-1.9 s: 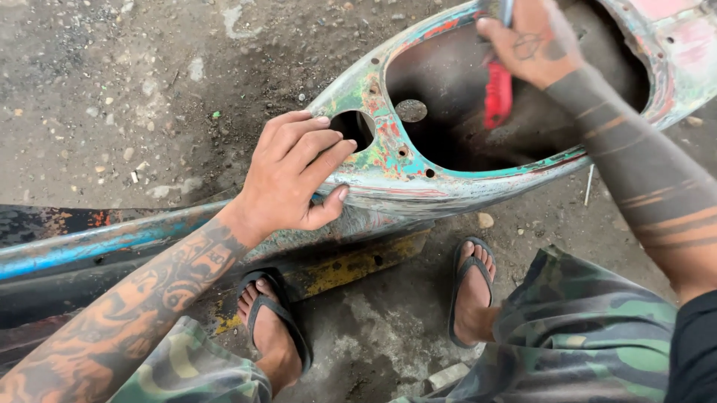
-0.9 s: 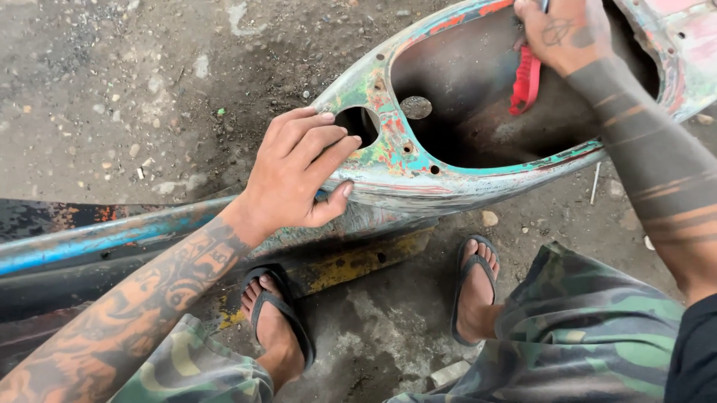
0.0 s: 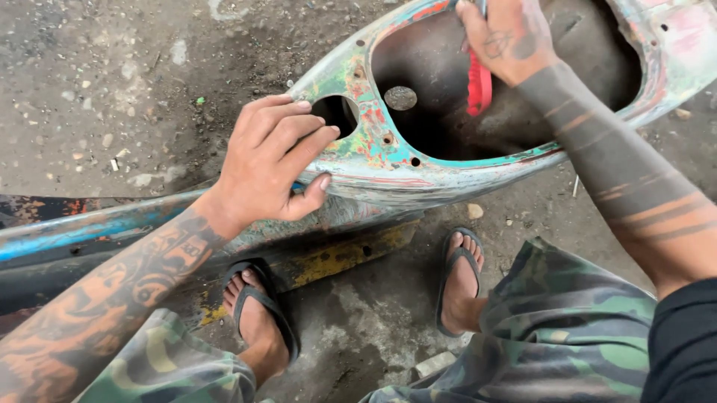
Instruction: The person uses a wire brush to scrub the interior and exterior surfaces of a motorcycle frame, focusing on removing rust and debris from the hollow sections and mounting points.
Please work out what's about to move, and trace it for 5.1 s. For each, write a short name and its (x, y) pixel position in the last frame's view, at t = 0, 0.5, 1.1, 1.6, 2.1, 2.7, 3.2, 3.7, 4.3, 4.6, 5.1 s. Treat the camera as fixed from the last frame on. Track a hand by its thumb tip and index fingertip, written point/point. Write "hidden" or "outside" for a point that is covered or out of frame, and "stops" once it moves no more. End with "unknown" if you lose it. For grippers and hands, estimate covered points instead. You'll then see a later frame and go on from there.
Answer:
wire brush with red handle: (479, 40) (510, 28) (484, 36) (541, 23) (552, 16) (491, 22) (446, 40) (395, 18) (395, 4) (370, 62) (382, 67)
left hand: (328, 179)/(335, 132) (327, 176)/(334, 130) (324, 178)/(332, 130) (334, 175)/(340, 128) (333, 180)/(339, 133) (340, 175)/(342, 131) (341, 192)/(345, 138) (298, 216)/(321, 187) (285, 187)/(282, 171) (289, 206)/(271, 184) (289, 207)/(287, 194)
right hand: (486, 10)/(502, 22) (491, 69)/(502, 75) (487, 122)/(495, 123) (510, 9)/(516, 14) outside/(542, 2) (480, 14)/outside (441, 31)/(426, 12) (400, 12)/(373, 5) (387, 25)/(382, 5) (355, 103)/(350, 79) (369, 95)/(370, 67)

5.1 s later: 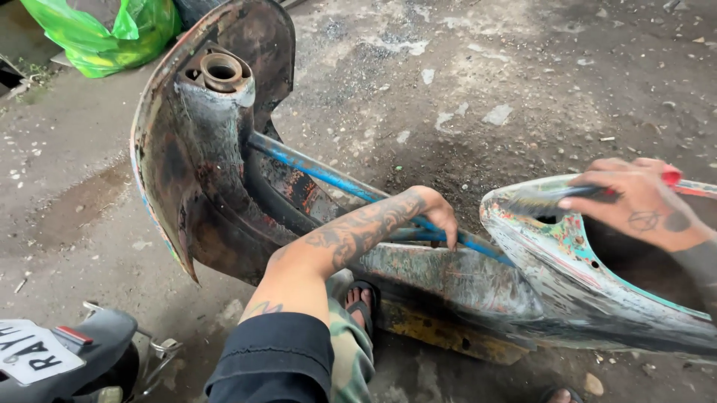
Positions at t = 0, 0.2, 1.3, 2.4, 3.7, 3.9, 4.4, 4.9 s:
wire brush with red handle: (586, 194) (599, 191) (606, 222) (626, 190) (603, 188) (559, 223) (573, 227) (608, 259)
right hand: (566, 206)/(575, 191) (576, 202)/(584, 189) (578, 238)/(587, 223) (585, 208)/(606, 193) (569, 201)/(585, 189) (535, 240)/(547, 225) (549, 247)/(561, 235) (580, 271)/(590, 258)

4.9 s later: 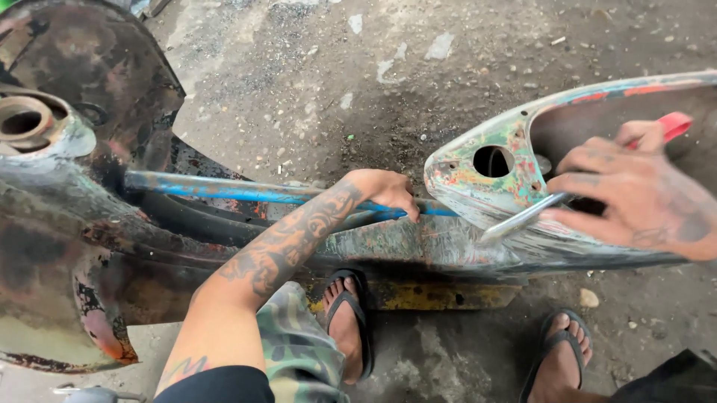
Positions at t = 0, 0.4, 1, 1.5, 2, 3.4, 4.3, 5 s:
wire brush with red handle: (571, 193) (694, 227) outside outside outside outside (553, 99) (625, 236)
left hand: (420, 219)/(405, 207) (418, 222)/(411, 201) (403, 221)/(403, 218) (400, 217)/(397, 222) (373, 196)/(369, 211) (425, 215)/(427, 217) (428, 211)/(420, 214) (436, 213)/(438, 206)
right hand: (545, 213)/(553, 195) (659, 228)/(681, 207) outside outside outside outside (511, 104)/(508, 86) (582, 219)/(620, 213)

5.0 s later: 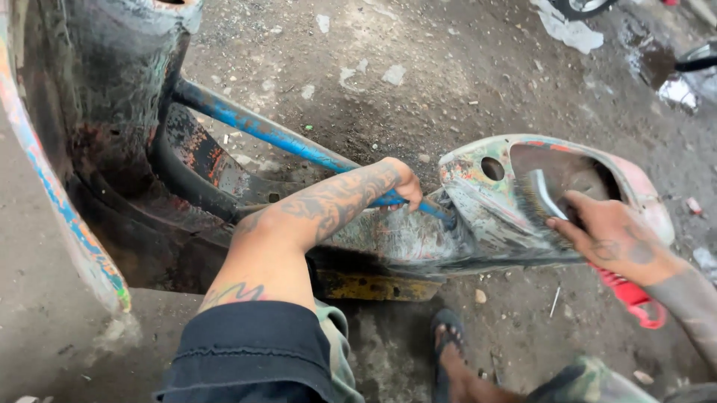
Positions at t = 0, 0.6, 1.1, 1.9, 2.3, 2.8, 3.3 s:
wire brush with red handle: (574, 235) (510, 181) (536, 198) (523, 180) (516, 175) (522, 200) (553, 212)
right hand: (549, 221)/(570, 220) (504, 163)/(513, 158) (519, 179)/(524, 182) (511, 163)/(518, 163) (504, 162)/(520, 162) (502, 178)/(509, 178) (524, 198)/(548, 192)

